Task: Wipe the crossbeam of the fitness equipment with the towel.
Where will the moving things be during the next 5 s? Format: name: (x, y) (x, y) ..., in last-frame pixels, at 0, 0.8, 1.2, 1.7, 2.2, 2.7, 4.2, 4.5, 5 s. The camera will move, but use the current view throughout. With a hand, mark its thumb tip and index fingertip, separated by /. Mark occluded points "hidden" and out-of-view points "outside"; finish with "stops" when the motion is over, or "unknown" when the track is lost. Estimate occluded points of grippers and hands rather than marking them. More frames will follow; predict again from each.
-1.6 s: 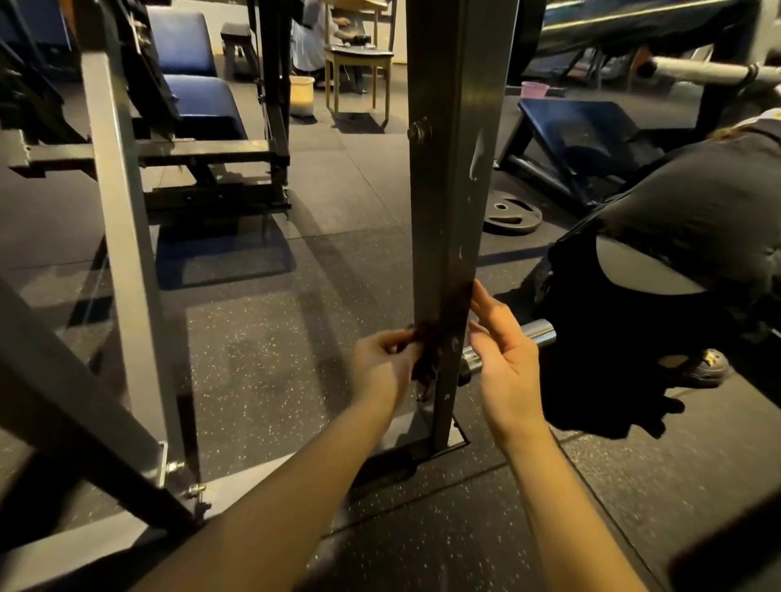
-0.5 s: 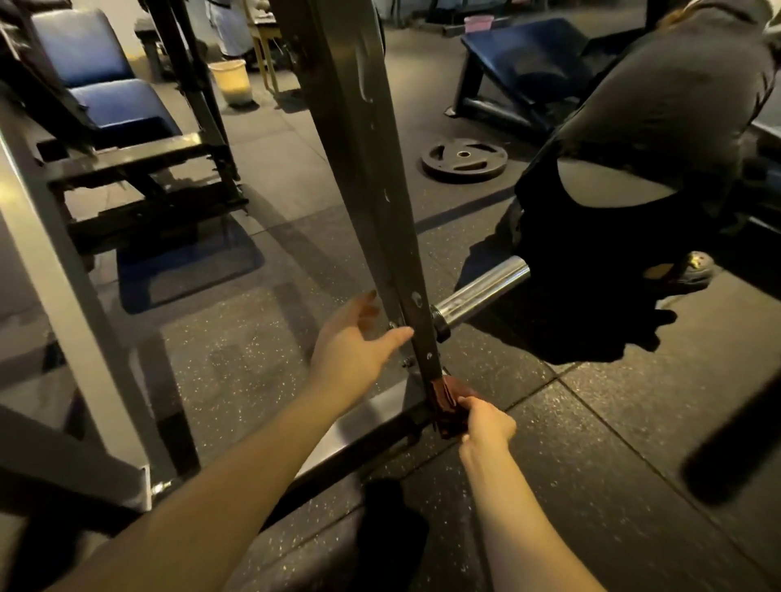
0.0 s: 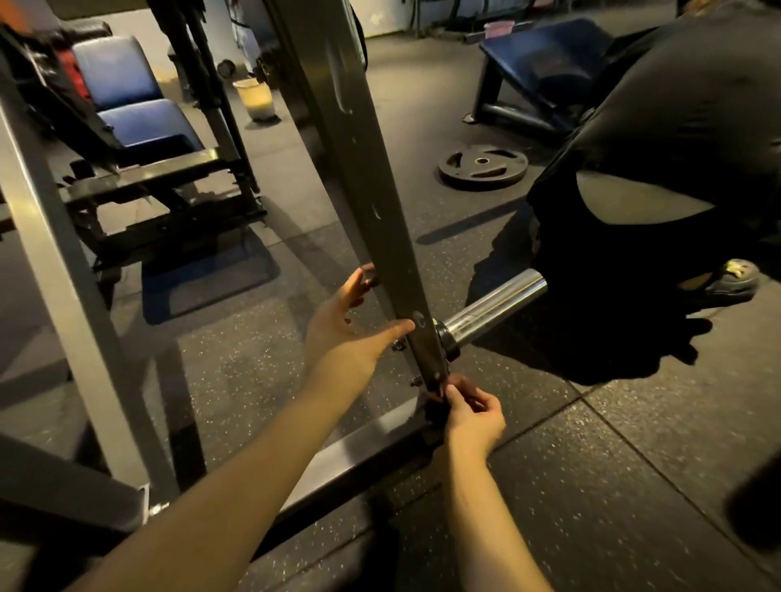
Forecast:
reddish-brown towel: (444, 398) (434, 410) (425, 367) (404, 301) (395, 275) (402, 276) (380, 127) (370, 133) (364, 158)
left hand: (409, 320)/(362, 278) (412, 322)/(368, 274) (394, 297)/(365, 262) (366, 227)/(264, 120) (360, 195)/(262, 69) (341, 178)/(267, 71) (257, 74)/(261, 63) (268, 90)/(264, 64) outside
right hand: (449, 387)/(464, 386) (441, 389)/(452, 386) (431, 344)/(442, 339) (416, 280)/(421, 269) (412, 268)/(418, 253) (405, 272)/(406, 258) (374, 165)/(365, 128) (365, 177)/(357, 146) (354, 185)/(362, 108)

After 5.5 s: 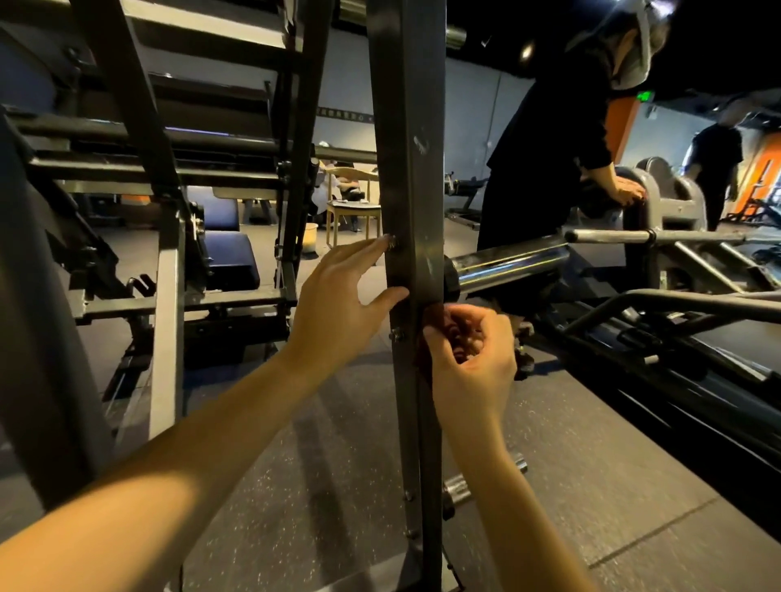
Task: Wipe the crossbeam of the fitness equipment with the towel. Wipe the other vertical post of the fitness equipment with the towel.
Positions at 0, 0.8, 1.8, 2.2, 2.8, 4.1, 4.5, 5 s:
reddish-brown towel: (447, 334) (439, 307) (431, 167) (427, 51) (434, 86) hidden hidden hidden
left hand: (401, 286)/(383, 236) (390, 245)/(393, 232) (413, 212)/(389, 149) (439, 207)/(407, 133) (412, 215)/(402, 142) unknown
right hand: (430, 322)/(449, 308) (432, 327)/(427, 303) (438, 198)/(417, 185) (439, 78)/(417, 58) (430, 84)/(418, 47) unknown

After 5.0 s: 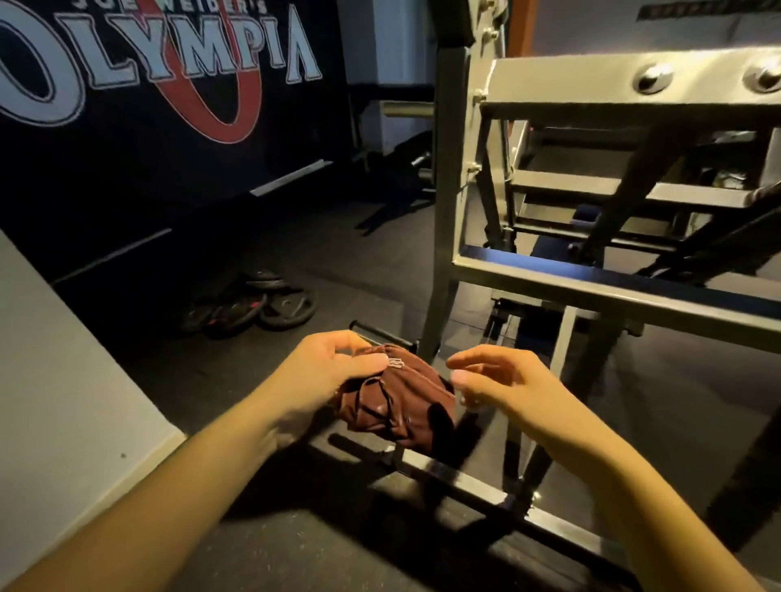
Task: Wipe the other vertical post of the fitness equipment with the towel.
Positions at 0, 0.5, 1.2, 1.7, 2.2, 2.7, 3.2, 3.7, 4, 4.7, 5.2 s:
reddish-brown towel: (397, 397) (246, 332) (248, 253) (265, 217) (261, 203) (247, 185) (254, 208) (261, 224) (258, 146) (305, 149) (339, 151)
left hand: (387, 362)/(383, 364) (242, 305)/(245, 308) (234, 225)/(244, 226) (231, 155)/(240, 160) (231, 143)/(239, 145) (225, 153)/(235, 153) (245, 196)/(252, 196) (242, 201)/(250, 200) (236, 148)/(238, 137) (283, 129)/(287, 128) (323, 128)/(326, 137)
right hand: (449, 377)/(443, 362) (262, 320)/(263, 301) (260, 257)/(265, 251) (304, 209)/(308, 209) (302, 194)/(300, 191) (290, 158)/(285, 148) (281, 179)/(285, 177) (297, 216)/(294, 218) (283, 153)/(281, 142) (347, 136)/(339, 140) (371, 135)/(367, 132)

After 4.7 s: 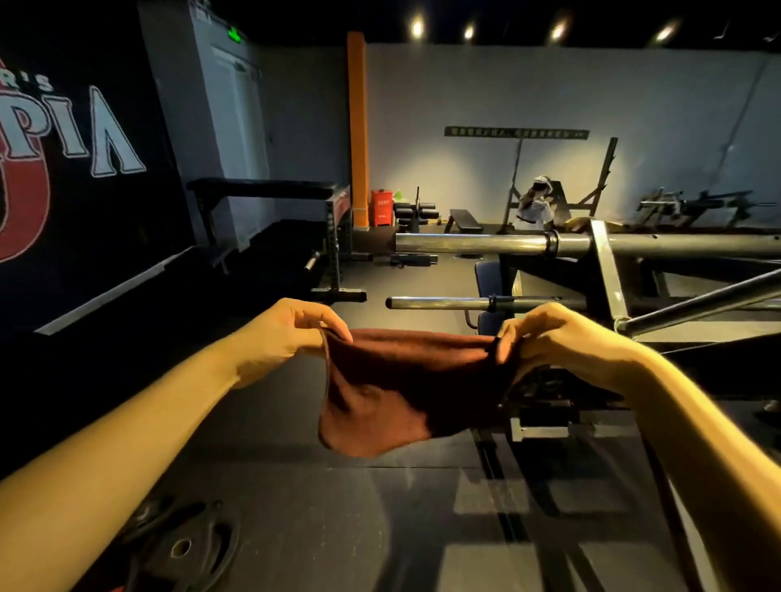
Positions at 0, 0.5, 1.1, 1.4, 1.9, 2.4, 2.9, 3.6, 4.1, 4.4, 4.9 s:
reddish-brown towel: (412, 387) (457, 364) (507, 463) (537, 478) (594, 506) (640, 556) (695, 484) outside outside outside outside
left hand: (328, 341)/(348, 342) (380, 310)/(397, 328) (463, 403)/(469, 405) (538, 455)/(538, 449) (575, 477)/(598, 466) (644, 503)/(656, 485) (696, 461)/(690, 460) outside outside outside outside
right hand: (519, 350)/(505, 362) (549, 335)/(543, 331) (592, 486)/(577, 469) (566, 490)/(564, 474) (633, 501)/(628, 481) (705, 585)/(752, 579) (740, 491)/(734, 502) outside outside outside outside

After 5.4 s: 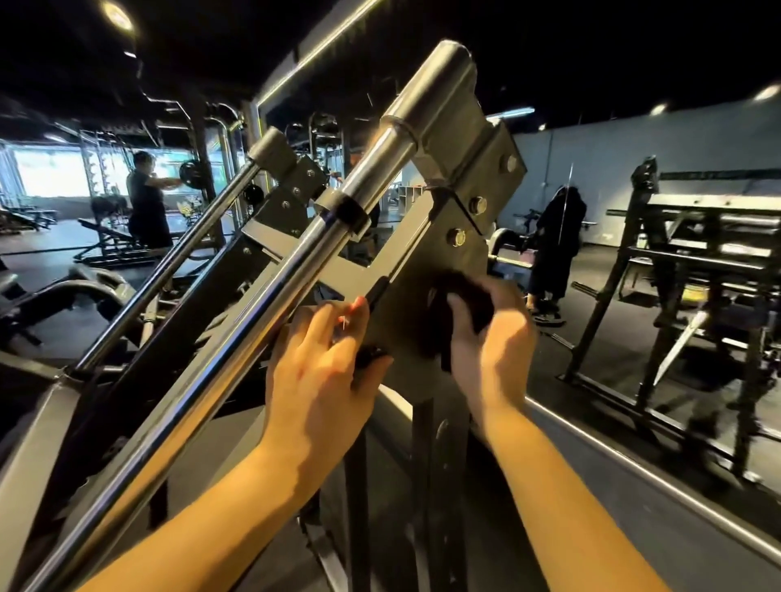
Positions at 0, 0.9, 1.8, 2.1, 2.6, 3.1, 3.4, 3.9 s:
reddish-brown towel: (454, 315) (409, 341) (414, 382) (463, 411) (458, 455) (444, 434) (452, 498) (447, 496)
left hand: (373, 365)/(355, 313) (370, 363)/(353, 313) (370, 361)/(354, 309) (386, 391)/(379, 332) (425, 392)/(419, 342) (415, 388)/(419, 344) (418, 390)/(420, 346) (420, 400)/(424, 356)
right hand: (455, 294)/(470, 275) (408, 328)/(418, 304) (407, 377)/(415, 356) (463, 398)/(472, 384) (458, 433)/(467, 419) (447, 415)/(455, 402) (454, 469)/(465, 464) (454, 468)/(461, 460)

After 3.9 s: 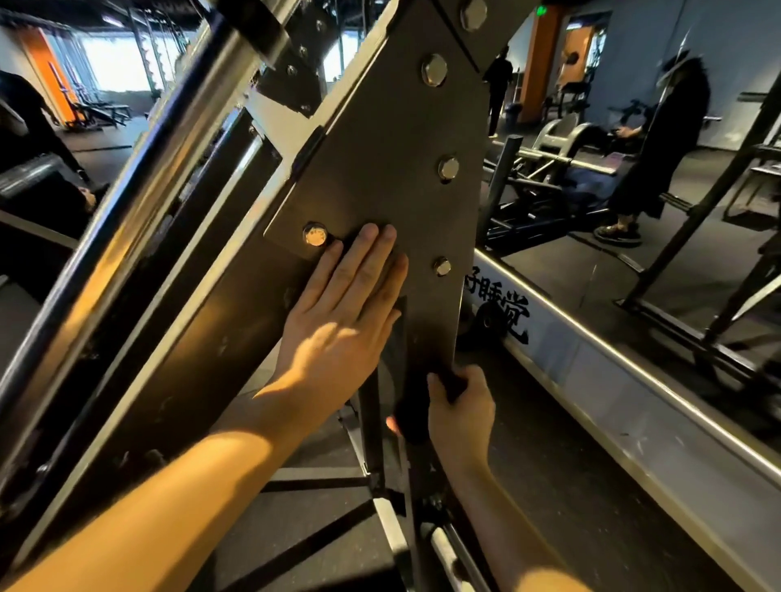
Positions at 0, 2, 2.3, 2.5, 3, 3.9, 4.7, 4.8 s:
reddish-brown towel: (422, 400) (419, 481) (420, 489) (408, 493) (422, 492) (446, 499) outside outside
right hand: (435, 375)/(444, 368) (432, 464)/(434, 461) (432, 470)/(433, 464) (427, 467)/(429, 460) (442, 470)/(444, 472) (452, 485)/(458, 483) outside outside

